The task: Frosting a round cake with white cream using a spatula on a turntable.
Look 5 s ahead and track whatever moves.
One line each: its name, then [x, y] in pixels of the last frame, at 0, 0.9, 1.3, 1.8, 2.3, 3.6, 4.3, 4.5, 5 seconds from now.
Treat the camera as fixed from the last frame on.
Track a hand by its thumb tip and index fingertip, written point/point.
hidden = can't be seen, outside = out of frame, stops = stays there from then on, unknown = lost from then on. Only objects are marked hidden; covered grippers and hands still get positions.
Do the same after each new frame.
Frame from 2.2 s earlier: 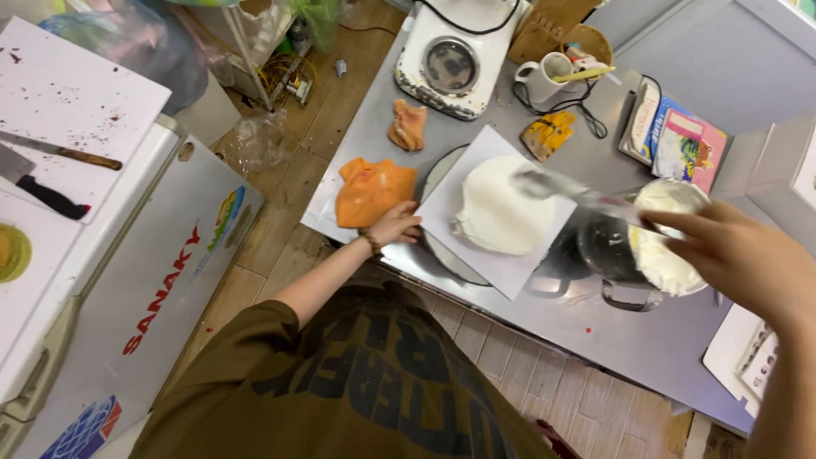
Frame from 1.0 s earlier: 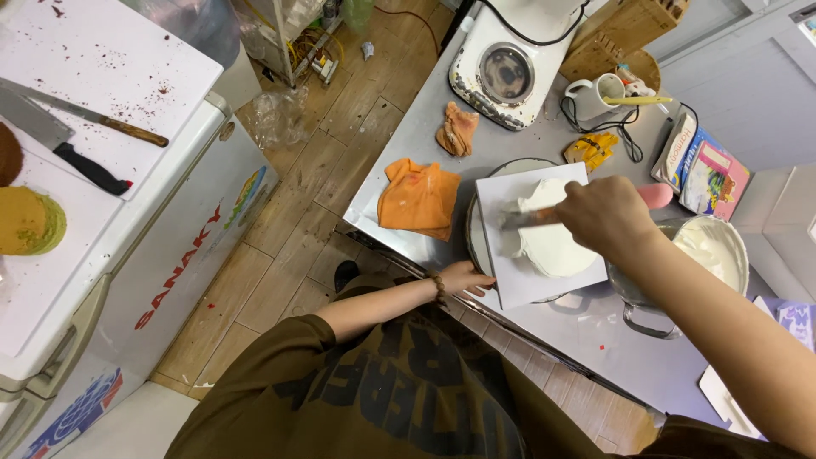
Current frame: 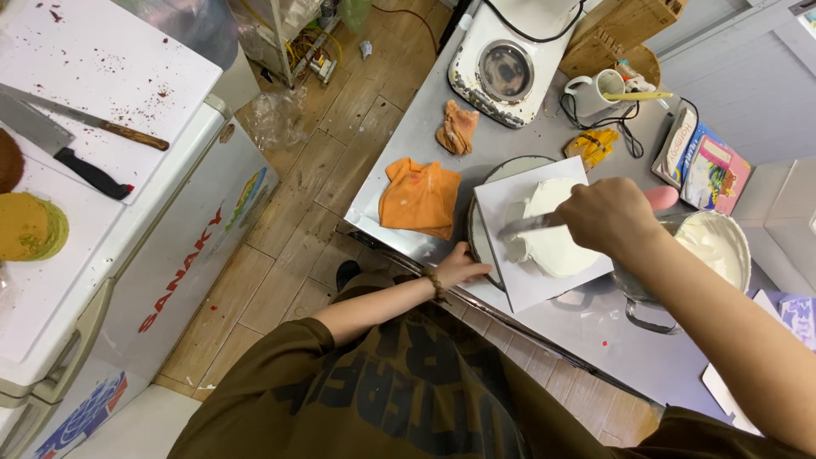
metal icing spatula with pink handle: [548, 221] [553, 220] [572, 179] outside [743, 288] [563, 219] [554, 218] [557, 220] [554, 225]
left hand: [488, 267]/[479, 253] [476, 242]/[466, 223] [474, 233]/[468, 217] [495, 276]/[490, 264] [500, 272]/[494, 278] [491, 273]/[483, 250] [487, 269]/[481, 245] [483, 258]/[475, 231] [452, 216]/[476, 228]
right hand: [581, 216]/[582, 220] [582, 220]/[572, 217] [604, 194]/[592, 176] outside [761, 304]/[754, 313] [604, 220]/[606, 223] [592, 218]/[592, 221] [593, 223]/[585, 222] [584, 220]/[590, 228]

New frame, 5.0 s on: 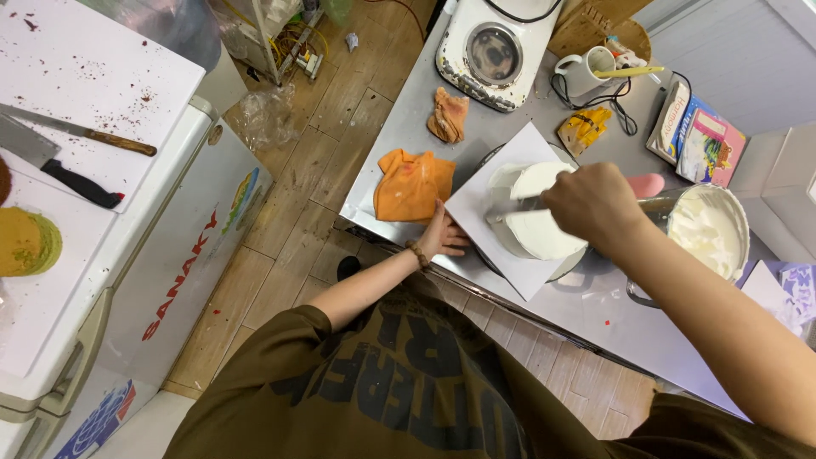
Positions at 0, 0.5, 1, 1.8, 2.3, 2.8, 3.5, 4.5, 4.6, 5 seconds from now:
metal icing spatula with pink handle: [533, 203] [533, 194] [534, 209] [538, 216] [538, 194] [545, 166] [532, 206] [524, 195] [518, 204] [519, 206]
round white frosted cake on square board: [535, 215] [541, 207] [545, 196] [550, 208] [550, 209] [552, 211] [544, 199] [536, 212] [532, 195] [531, 182]
round cake turntable: [525, 214] [528, 212] [524, 211] [523, 200] stops
left hand: [437, 200]/[462, 212] [423, 191]/[454, 194] [411, 176]/[449, 174] [471, 224]/[482, 237] [490, 254]/[488, 244] [492, 261]/[489, 263] [466, 182]/[465, 185] [465, 234]/[467, 220] [462, 217]/[467, 203] [448, 190]/[476, 206]
right hand: [562, 196]/[569, 204] [557, 196]/[556, 195] [571, 209]/[577, 215] [569, 213]/[574, 220] [568, 192]/[568, 194] [575, 155]/[581, 156] [570, 200]/[576, 210] [556, 189]/[561, 195] [558, 202]/[563, 210] [560, 205]/[565, 210]

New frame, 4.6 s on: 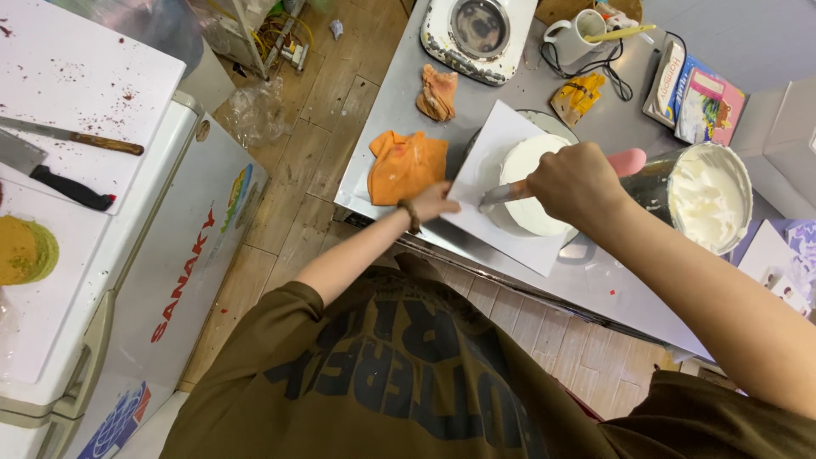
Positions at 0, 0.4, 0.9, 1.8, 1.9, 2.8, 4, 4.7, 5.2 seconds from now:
metal icing spatula with pink handle: [516, 191] [518, 193] [525, 191] [534, 206] [534, 209] [545, 140] [523, 191] [522, 192] [534, 195]
round white frosted cake on square board: [530, 181] [529, 167] [537, 156] [551, 172] [549, 175] [547, 191] [535, 181] [534, 154] [550, 163]
left hand: [461, 208]/[465, 193] [444, 182]/[474, 196] [427, 171]/[462, 194] [419, 163]/[451, 179] [413, 152]/[449, 160] [414, 173]/[449, 173] [396, 159]/[438, 157] [414, 154]/[453, 169] [398, 138]/[442, 133]
right hand: [557, 186]/[563, 194] [560, 190]/[565, 194] [564, 188]/[567, 193] [574, 205]/[579, 213] [573, 207]/[577, 216] [582, 137]/[588, 145] [560, 186]/[561, 192] [562, 186]/[562, 195] [577, 191]/[578, 198]

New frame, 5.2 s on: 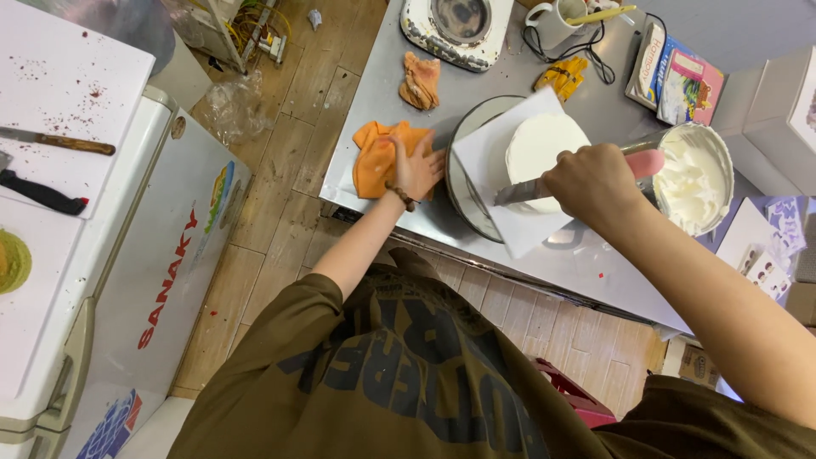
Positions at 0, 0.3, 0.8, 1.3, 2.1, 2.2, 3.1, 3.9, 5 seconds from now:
metal icing spatula with pink handle: [529, 190] [528, 196] [514, 194] [523, 182] [556, 262] [606, 256] [665, 265] [713, 258] [569, 241]
round white frosted cake on square board: [543, 156] [538, 163] [523, 152] [532, 143] [532, 204] [532, 208] [522, 162] [521, 165] [502, 154]
round cake turntable: [510, 170] [511, 164] [516, 170] [504, 172] [515, 166] [515, 166] [515, 166] [515, 166] [490, 172]
left hand: [389, 137]/[433, 130] [398, 131]/[444, 139] [380, 138]/[440, 130] [410, 156]/[460, 180] [454, 185]/[458, 203] [451, 187]/[452, 203] [457, 204]/[455, 212] [461, 206]/[461, 199] [389, 157]/[403, 156]
right hand: [572, 184]/[573, 192] [567, 193]/[568, 198] [552, 188]/[555, 194] [565, 172]/[555, 182] [586, 268]/[575, 261] [700, 276]/[676, 254] [634, 314]/[649, 297] [718, 287]/[704, 298] [554, 288]/[565, 270]

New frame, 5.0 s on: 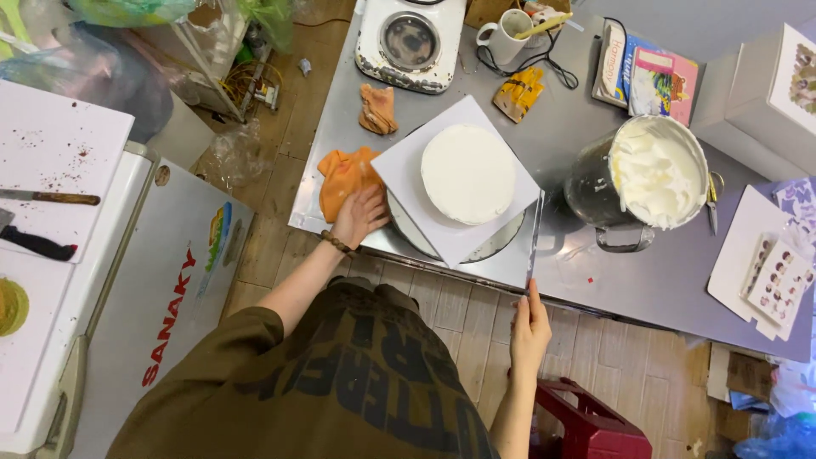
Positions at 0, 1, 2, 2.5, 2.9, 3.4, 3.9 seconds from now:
metal icing spatula with pink handle: [534, 252] [505, 220] [515, 193] [514, 185] [515, 183] [518, 179] [525, 178]
left hand: [357, 190]/[375, 187] [382, 215]/[388, 209] [343, 200]/[375, 203] [333, 198]/[371, 193] [353, 213]/[387, 218] [335, 203]/[370, 195] [344, 214]/[377, 212]
right hand: [523, 301]/[534, 282] [500, 275]/[510, 257] [517, 242]/[521, 222] [522, 235]/[524, 214] [524, 234]/[524, 211] [532, 228]/[531, 212] [539, 226]/[538, 204]

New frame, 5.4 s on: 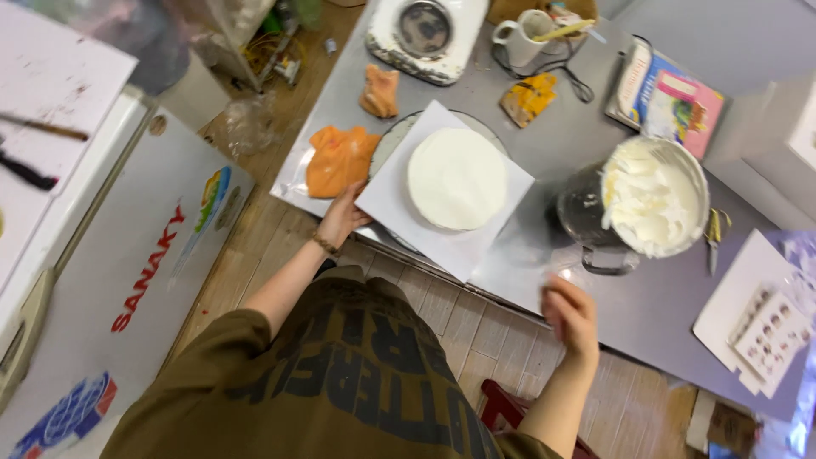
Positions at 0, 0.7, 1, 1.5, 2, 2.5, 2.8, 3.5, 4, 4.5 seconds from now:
metal icing spatula with pink handle: [561, 270] [683, 235] [673, 330] [661, 327] [683, 257] [574, 317] [526, 278] [477, 234] [471, 229] [459, 223]
steel mixing bowl of white cream: [640, 199] [640, 199] [635, 190] [661, 185] stops
left hand: [348, 184]/[365, 181] [597, 302]/[599, 268] [611, 263]/[595, 242] [597, 217]/[608, 180] [459, 317]/[464, 313] [407, 294]/[407, 283] [361, 226]/[372, 208] [317, 165]/[374, 174] [338, 166]/[391, 182] [300, 158]/[358, 160]
right hand: [552, 296]/[545, 278] [670, 273]/[678, 261] [669, 376]/[681, 361] [640, 359]/[662, 346] [643, 299]/[665, 284] [544, 349]/[566, 336] [509, 324]/[529, 306] [480, 286]/[488, 264] [474, 283]/[481, 260] [466, 276]/[473, 253]

